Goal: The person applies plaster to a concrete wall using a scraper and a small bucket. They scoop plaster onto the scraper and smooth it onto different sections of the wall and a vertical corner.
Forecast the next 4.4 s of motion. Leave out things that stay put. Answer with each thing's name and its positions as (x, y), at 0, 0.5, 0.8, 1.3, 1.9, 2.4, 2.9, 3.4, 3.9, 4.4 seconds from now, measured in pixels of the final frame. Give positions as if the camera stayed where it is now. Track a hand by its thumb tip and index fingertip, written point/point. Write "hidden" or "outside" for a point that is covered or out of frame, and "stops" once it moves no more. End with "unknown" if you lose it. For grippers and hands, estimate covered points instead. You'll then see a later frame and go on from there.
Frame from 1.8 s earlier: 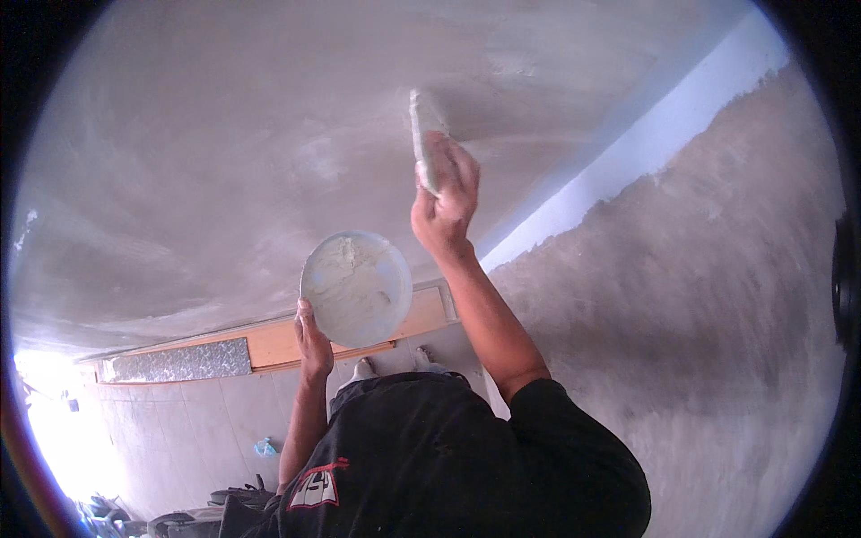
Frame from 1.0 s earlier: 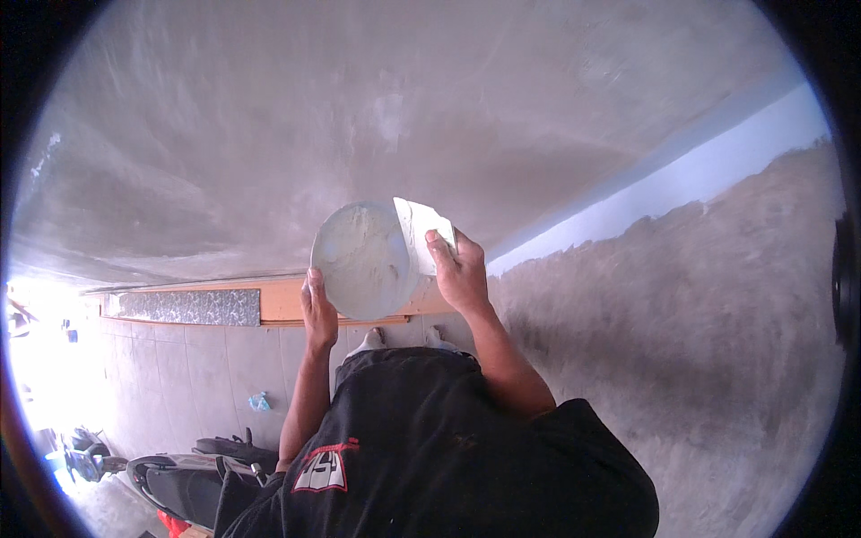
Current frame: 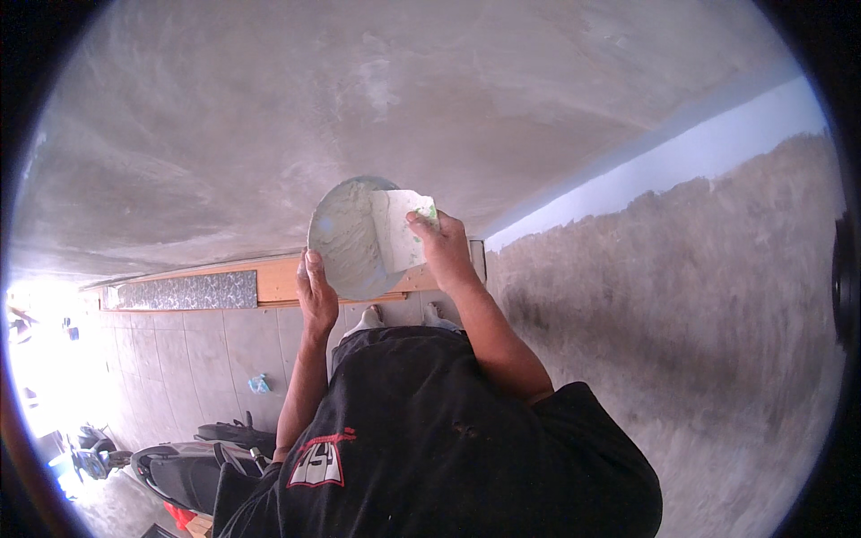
flat white plaster scraper: (405, 229) (420, 216) (426, 221) (408, 215) (408, 214) (398, 217) (403, 215) (414, 222) (412, 224) (385, 235)
left hand: (310, 253)/(325, 243) (320, 267)/(320, 252) (340, 257)/(342, 246) (325, 259)/(329, 248) (315, 256)/(311, 236) (314, 261)/(312, 239) (325, 267)/(317, 251) (317, 263)/(320, 238) (321, 261)/(321, 234) (313, 262)/(324, 244)
right hand: (414, 215)/(407, 221) (426, 212)/(427, 217) (439, 209)/(434, 204) (422, 201)/(417, 197) (418, 203)/(412, 197) (415, 204)/(407, 200) (416, 206)/(411, 203) (422, 212)/(417, 217) (423, 210)/(415, 216) (401, 225)/(397, 228)

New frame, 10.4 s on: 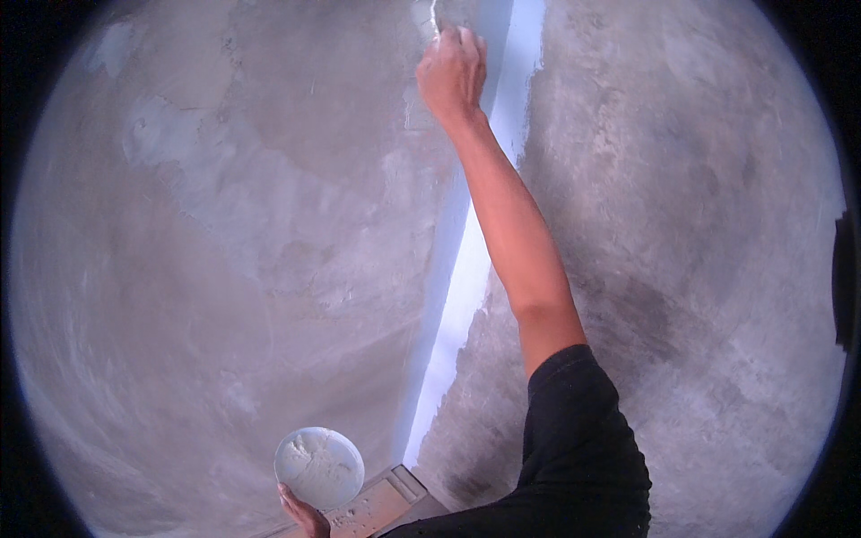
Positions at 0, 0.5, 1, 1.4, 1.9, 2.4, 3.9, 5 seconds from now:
flat white plaster scraper: (436, 22) (425, 76) (414, 132) (432, 92) (452, 50) (423, 79) (423, 90) hidden
left hand: (286, 495)/(287, 475) (288, 494)/(290, 475) (279, 487)/(287, 474) (284, 491)/(288, 474) (273, 482)/(282, 472) (270, 481)/(276, 471) (284, 489)/(286, 474) (282, 495)/(281, 478)
right hand: (418, 54)/(428, 35) outside (443, 139)/(435, 115) outside (472, 78)/(471, 63) (438, 97)/(440, 83) (394, 137)/(423, 105) outside

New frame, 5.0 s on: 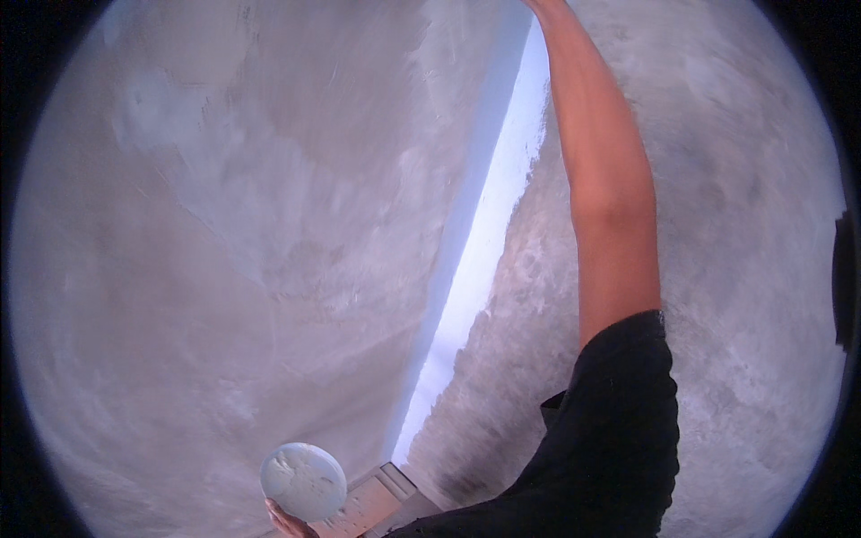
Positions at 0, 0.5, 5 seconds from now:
flat white plaster scraper: hidden (420, 116) (404, 32)
right hand: outside (462, 124)/(441, 95) (437, 60)/(426, 36)

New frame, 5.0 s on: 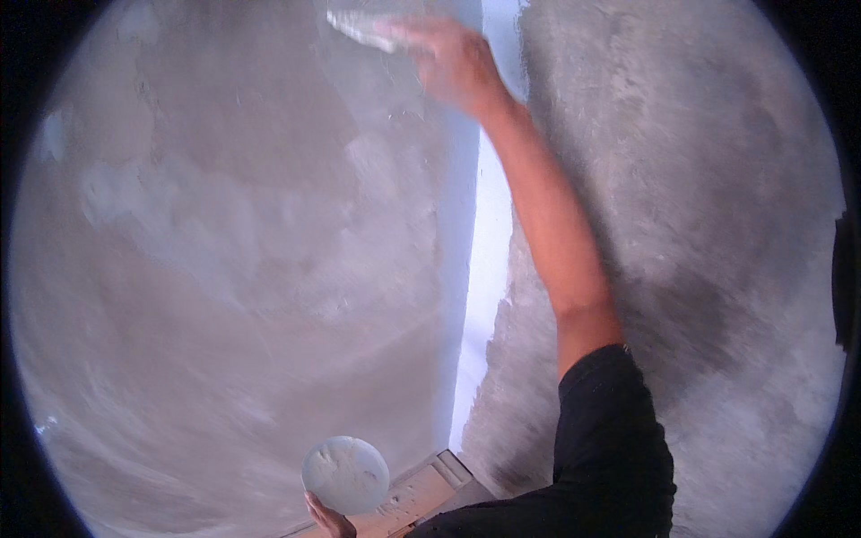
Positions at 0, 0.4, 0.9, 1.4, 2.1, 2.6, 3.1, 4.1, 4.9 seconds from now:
flat white plaster scraper: (366, 30) (382, 28) (400, 27) (419, 74) (443, 141) (480, 153) (437, 191) (468, 121) outside
right hand: (407, 48)/(389, 27) outside (437, 36)/(407, 17) outside (476, 164)/(454, 138) (477, 177)/(484, 174) (442, 210)/(452, 190) (462, 115)/(467, 116) outside

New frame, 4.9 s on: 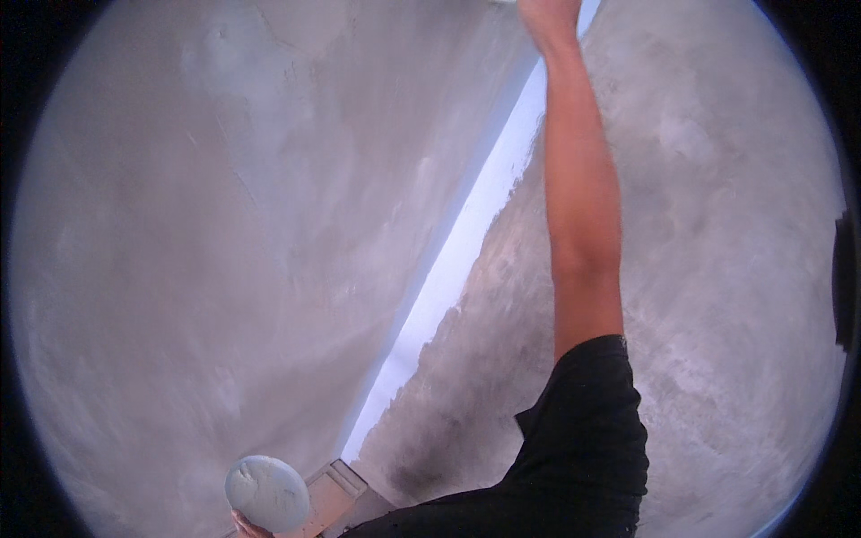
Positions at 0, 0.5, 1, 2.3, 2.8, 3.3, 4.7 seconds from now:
small round plaster bucket: (268, 494) (269, 484) (259, 486) (230, 521) (239, 525) (248, 524) (252, 525)
flat white plaster scraper: (506, 1) outside outside (349, 95) (305, 144) (324, 82) hidden
left hand: (232, 506)/(228, 493) (226, 497)/(221, 485) (220, 498)/(217, 485) (195, 532)/(193, 517) outside/(202, 526) outside/(213, 526) outside/(224, 535)
right hand: outside outside outside (358, 145)/(363, 97) (324, 194)/(334, 143) (296, 151)/(302, 92) (309, 44)/(305, 5)

